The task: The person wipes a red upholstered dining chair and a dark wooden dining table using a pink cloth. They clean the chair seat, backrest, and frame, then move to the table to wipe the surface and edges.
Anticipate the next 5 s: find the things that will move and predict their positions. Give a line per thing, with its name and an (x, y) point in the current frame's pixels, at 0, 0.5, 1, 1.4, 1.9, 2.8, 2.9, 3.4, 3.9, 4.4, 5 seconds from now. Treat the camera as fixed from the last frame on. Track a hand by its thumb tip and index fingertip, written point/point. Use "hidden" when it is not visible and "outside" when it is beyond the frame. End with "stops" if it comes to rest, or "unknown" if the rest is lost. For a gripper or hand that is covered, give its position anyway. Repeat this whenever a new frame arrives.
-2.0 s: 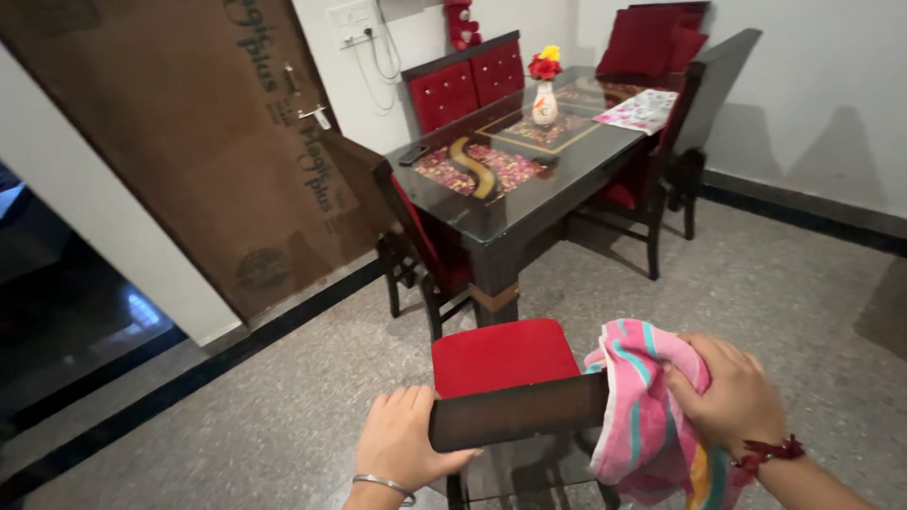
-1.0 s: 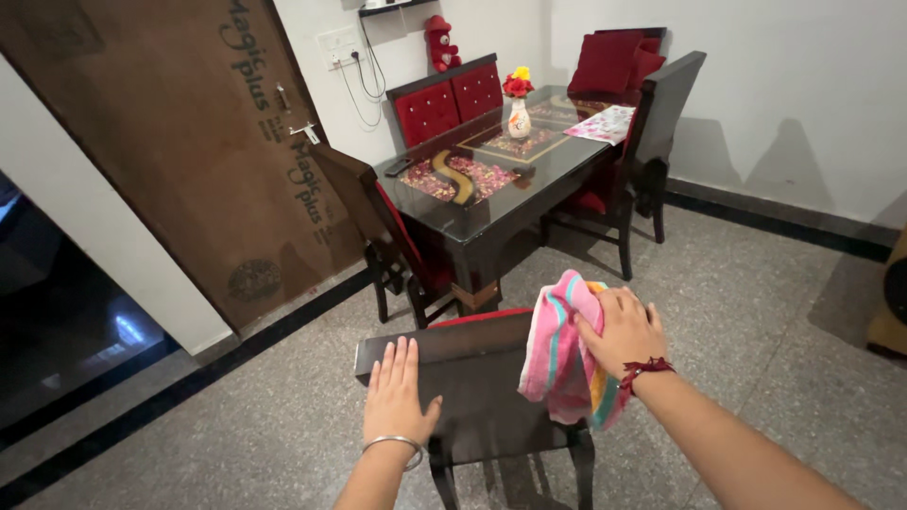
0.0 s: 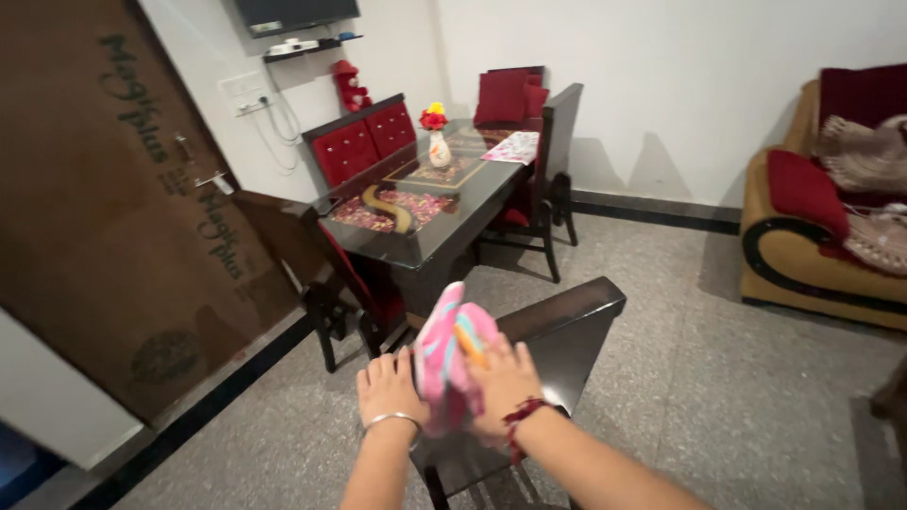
pink striped cloth: (453, 357) (440, 369) (501, 371) (579, 340) (500, 356) (436, 369) (447, 369) (558, 339) (541, 346) (445, 367) (476, 370)
left hand: (422, 403)/(401, 352) (417, 407)/(398, 364) (404, 423)/(392, 354) (400, 417)/(383, 358) (412, 404)/(390, 358) (420, 412)/(394, 356) (421, 413)/(397, 356) (424, 415)/(400, 357) (416, 413)/(399, 363) stops
right hand: (482, 424)/(469, 357) (431, 396)/(422, 357) (517, 414)/(509, 322) (589, 354)/(579, 289) (530, 395)/(518, 318) (468, 419)/(444, 349) (485, 410)/(461, 340) (584, 357)/(564, 290) (548, 364)/(542, 300) (415, 401)/(399, 347) (474, 397)/(451, 329)

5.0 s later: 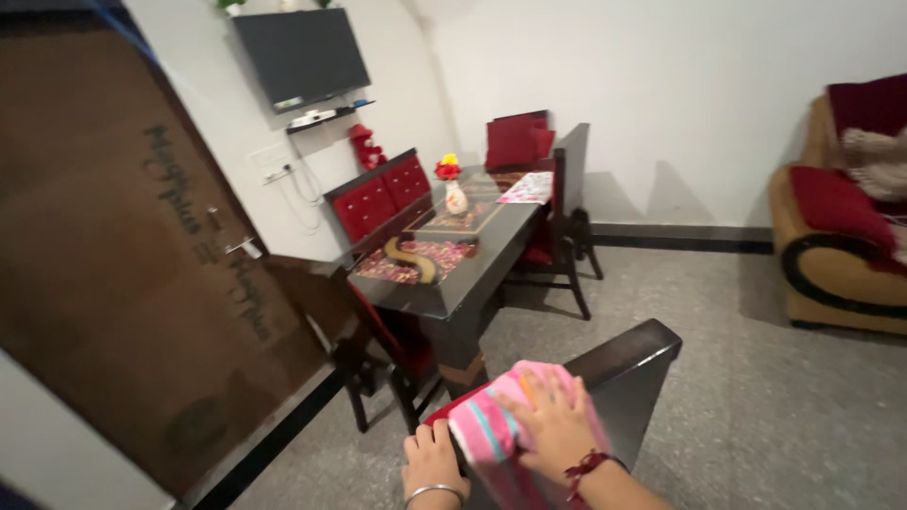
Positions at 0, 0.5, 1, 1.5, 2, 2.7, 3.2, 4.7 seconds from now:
pink striped cloth: (522, 429) (625, 374) (551, 410) (495, 438) (527, 429) (622, 380) (596, 391) (560, 402)
left hand: (461, 481)/(443, 423) (459, 477)/(440, 424) (458, 478)/(437, 425) (446, 468)/(426, 414) (458, 487)/(400, 413) (463, 487)/(430, 420) (467, 483)/(432, 419) (459, 481)/(417, 409)
right hand: (523, 459)/(491, 387) (628, 382)/(604, 320) (548, 456)/(524, 370) (466, 453)/(441, 413) (543, 465)/(494, 397) (639, 383)/(597, 333) (592, 426)/(570, 349) (577, 436)/(537, 362)

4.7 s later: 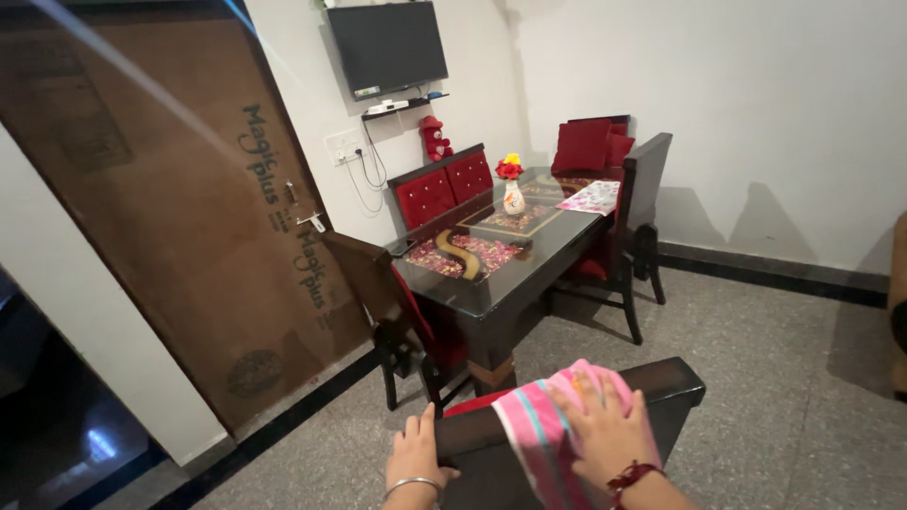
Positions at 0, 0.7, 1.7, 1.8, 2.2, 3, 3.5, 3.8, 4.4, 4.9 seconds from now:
pink striped cloth: (567, 429) (654, 421) (502, 443) (500, 442) (513, 436) (651, 417) (612, 427) (537, 447) (495, 459) (496, 460)
left hand: (454, 480)/(427, 402) (455, 485)/(436, 413) (453, 475)/(440, 420) (451, 475)/(440, 418) (445, 492)/(437, 427) (452, 499)/(435, 417) (458, 497)/(420, 410) (456, 490)/(399, 415) (442, 474)/(427, 437) (417, 459)/(409, 441)
right hand: (580, 468)/(551, 383) (642, 445)/(641, 367) (469, 467)/(453, 420) (461, 468)/(450, 415) (521, 456)/(507, 400) (653, 419)/(638, 361) (606, 445)/(581, 373) (526, 466)/(511, 396) (441, 479)/(436, 427) (457, 476)/(434, 426)

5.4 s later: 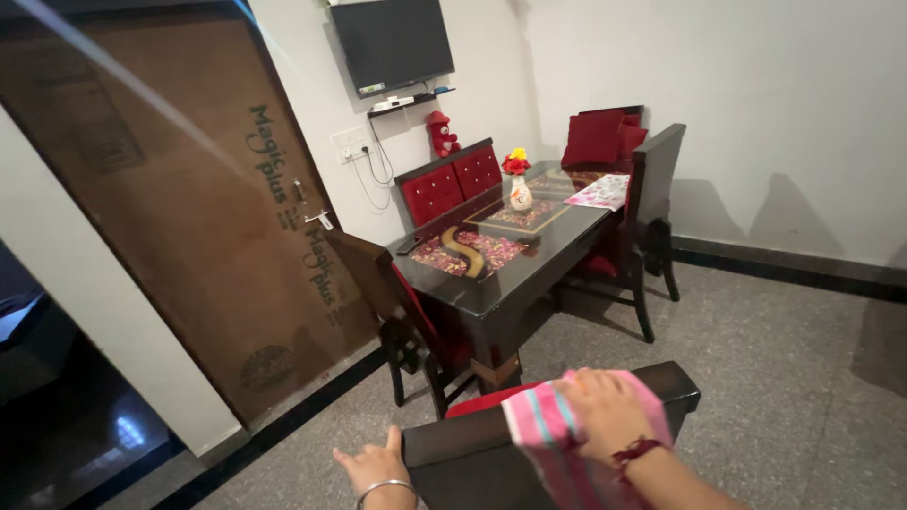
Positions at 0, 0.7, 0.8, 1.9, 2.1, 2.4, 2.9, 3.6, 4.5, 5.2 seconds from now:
pink striped cloth: (578, 432) (646, 412) (643, 415) (502, 372) (502, 366) (473, 331) (483, 320) (511, 277) (604, 262) (498, 281)
left hand: (390, 464)/(391, 426) (415, 502)/(380, 435) (416, 502)/(380, 435) (392, 384)/(387, 364) (391, 362)/(378, 330) (367, 252)/(393, 232) (380, 157)/(356, 135) (418, 146)/(417, 140) (373, 160)/(368, 175) (435, 140)/(405, 143)
right hand: (577, 451)/(554, 381) (652, 422)/(637, 364) (651, 426)/(639, 366) (429, 385)/(431, 371) (408, 399)/(423, 350) (387, 311)/(407, 246) (429, 313)/(415, 264) (454, 258)/(474, 216) (544, 258)/(556, 239) (444, 255)/(466, 226)

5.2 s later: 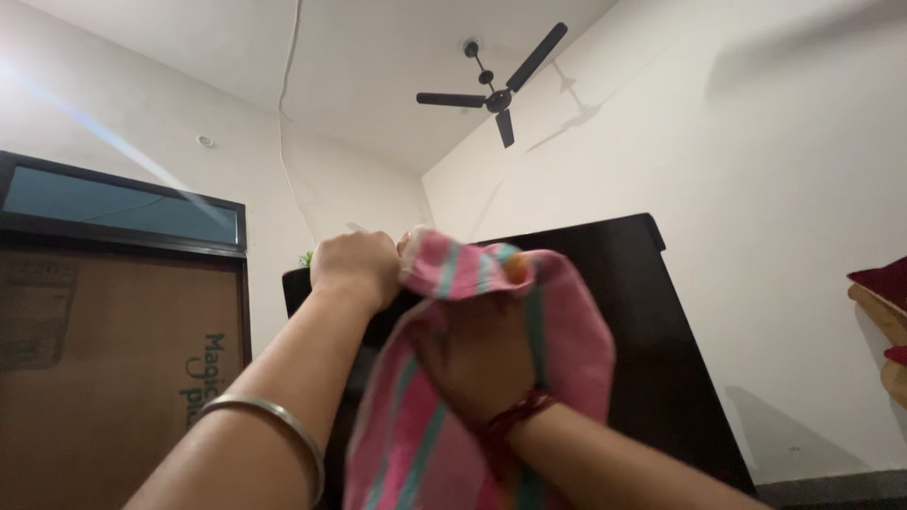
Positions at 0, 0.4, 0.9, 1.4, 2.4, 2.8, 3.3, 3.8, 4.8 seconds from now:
pink striped cloth: (482, 375) (501, 366) (605, 360) (540, 394) (556, 365) (551, 365) (574, 345) (539, 370) (530, 384)
left hand: (409, 235)/(381, 260) (393, 241)/(376, 271) (383, 237)/(369, 278) (395, 238)/(382, 275) (387, 252)/(375, 289) (387, 256)/(376, 290) (408, 254)/(397, 291) stops
right hand: (413, 331)/(439, 297) (410, 404)/(403, 294) (544, 305)/(555, 246) (478, 355)/(505, 322) (501, 312)/(501, 314) (480, 279)/(491, 269) (498, 290)/(502, 264) (497, 328)/(474, 301) (486, 351)/(468, 284)

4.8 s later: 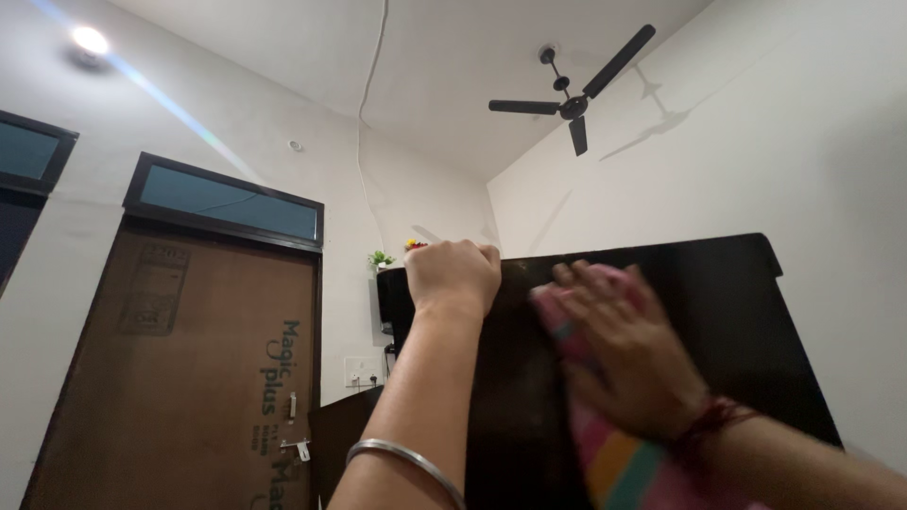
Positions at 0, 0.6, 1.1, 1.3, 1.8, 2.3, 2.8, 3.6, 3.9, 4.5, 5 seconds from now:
pink striped cloth: (624, 404) (630, 378) (583, 384) (632, 385) (754, 396) (638, 400) (503, 407) (779, 413) (656, 405) (578, 422) (741, 468)
left hand: (480, 245)/(468, 287) (483, 246)/(468, 282) (489, 247)/(474, 279) (489, 247)/(475, 279) (494, 249)/(480, 287) (490, 254)/(486, 260) (473, 231)/(453, 260) (478, 234)/(461, 258) stops
right hand: (569, 362)/(554, 284) (614, 265)/(646, 255) (538, 283)/(537, 246) (581, 277)/(573, 244) (729, 287)/(730, 256) (621, 331)/(650, 286) (441, 360)/(430, 307) (769, 294)/(806, 251) (638, 291)/(683, 243) (518, 345)/(531, 264) (692, 330)/(724, 278)

